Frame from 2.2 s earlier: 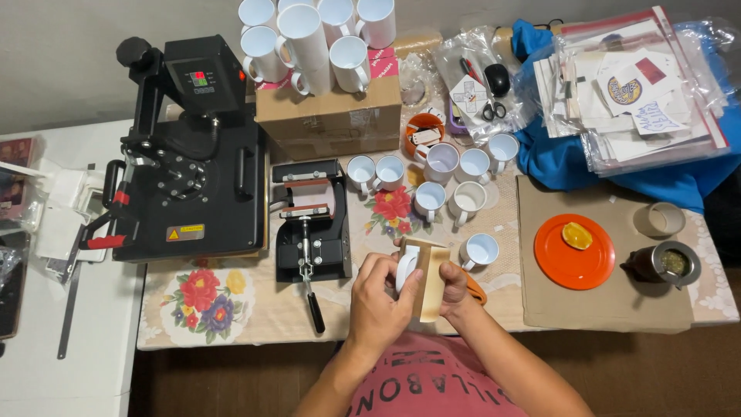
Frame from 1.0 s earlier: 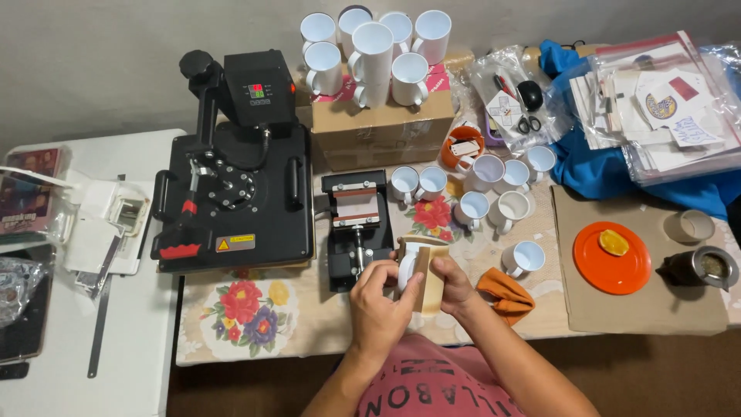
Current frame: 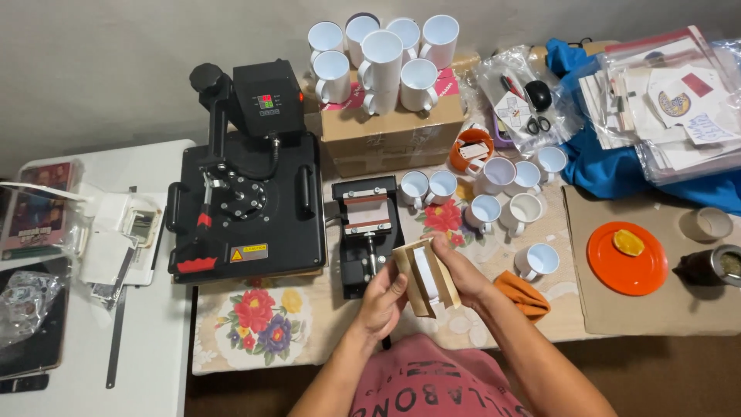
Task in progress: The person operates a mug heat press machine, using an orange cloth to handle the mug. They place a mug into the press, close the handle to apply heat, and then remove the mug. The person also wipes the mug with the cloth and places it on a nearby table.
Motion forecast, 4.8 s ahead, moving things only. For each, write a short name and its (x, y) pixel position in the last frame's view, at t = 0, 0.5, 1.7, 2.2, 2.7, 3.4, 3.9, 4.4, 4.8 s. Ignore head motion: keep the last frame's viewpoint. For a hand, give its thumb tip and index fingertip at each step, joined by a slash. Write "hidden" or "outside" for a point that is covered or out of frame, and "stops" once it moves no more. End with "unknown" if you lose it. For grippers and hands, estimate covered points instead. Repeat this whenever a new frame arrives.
white mug wrapped in a brown sheet: (426, 277) (422, 254) (395, 241) (387, 239) (436, 258) (424, 255) (428, 219) (413, 214) (402, 210)
left hand: (405, 271)/(408, 247) (411, 257)/(402, 234) (412, 257)/(373, 222) (338, 210)/(315, 183) (320, 135)/(284, 113) (323, 149)/(293, 124) (383, 321)/(366, 303) (399, 332)/(385, 331) (399, 335)/(379, 331)
right hand: (435, 236)/(422, 244) (444, 232)/(436, 228) (415, 257)/(426, 247) (402, 257)/(414, 250) (446, 277)/(456, 272) (433, 272)/(447, 269) (436, 231)/(444, 224) (417, 222)/(421, 218) (413, 215)/(413, 212)

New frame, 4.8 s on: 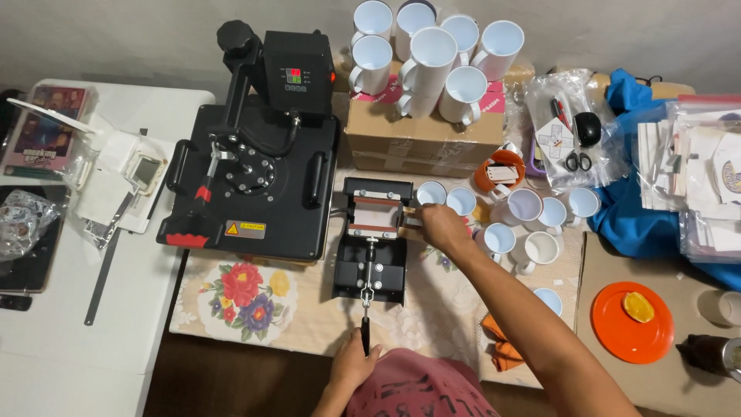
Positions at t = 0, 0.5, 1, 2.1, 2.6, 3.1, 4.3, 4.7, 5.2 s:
white mug wrapped in a brown sheet: (415, 220) (402, 218) (393, 217) (375, 216) (369, 216) (369, 215) (378, 210) stops
black-grip mug press lever: (366, 336) (366, 336) (366, 336) (368, 337) (369, 337) (366, 341) (359, 335) (363, 310) (361, 316)
left hand: (381, 344)/(363, 333) (378, 353)/(358, 333) (378, 357)/(360, 335) (378, 364)/(363, 342) (378, 364)/(363, 344) (383, 357)/(366, 345) (372, 344)/(352, 354) (379, 308)/(354, 318) (378, 298)/(365, 312)
right hand: (424, 228)/(424, 225) (421, 227)/(418, 225) (394, 228)/(404, 224) (395, 223)/(392, 221) (372, 223)/(380, 219) (371, 219)/(379, 215) (420, 234)/(426, 221) (421, 244)/(428, 232) (412, 205)/(412, 209)

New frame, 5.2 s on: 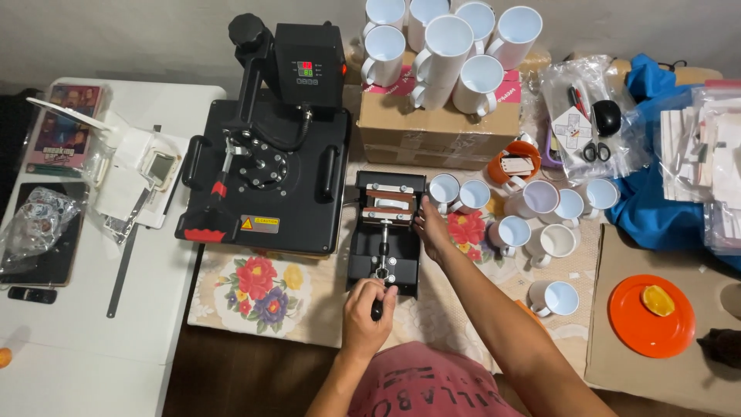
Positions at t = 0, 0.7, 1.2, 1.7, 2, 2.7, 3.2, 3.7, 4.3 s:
black-grip mug press lever: (377, 307) (377, 323) (377, 323) (379, 308) (383, 280) (385, 219) stops
orange cloth: (527, 313) (527, 313) (527, 313) (527, 313) (527, 313) (542, 314) (487, 358) (383, 351) (348, 331)
left hand: (393, 290)/(381, 303) (394, 305)/(387, 321) (394, 304)/(388, 319) (395, 289)/(392, 307) (397, 256)/(397, 281) (390, 203)/(387, 227) (395, 205)/(395, 223) stops
right hand: (426, 197)/(425, 201) (429, 194)/(423, 203) (430, 194)/(420, 204) (435, 199)/(427, 203) (453, 264)/(455, 253) (518, 340)/(505, 308) (482, 335)/(481, 318) (420, 275)/(428, 268) (407, 260)/(438, 231)

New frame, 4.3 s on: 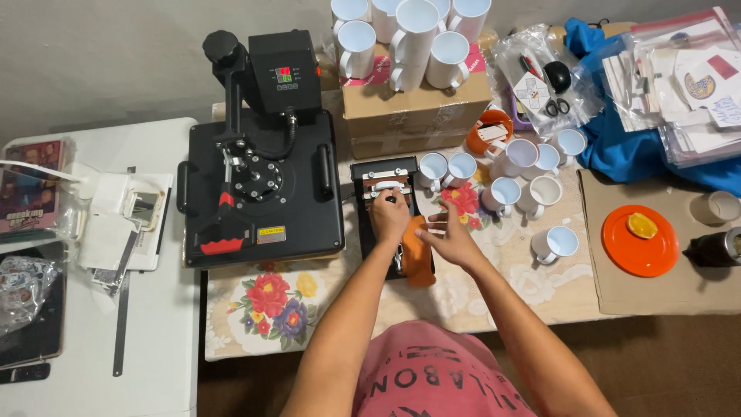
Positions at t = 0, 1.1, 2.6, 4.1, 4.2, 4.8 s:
right hand: (416, 236)/(437, 204) (407, 261)/(402, 245) (404, 262)/(402, 245) stops

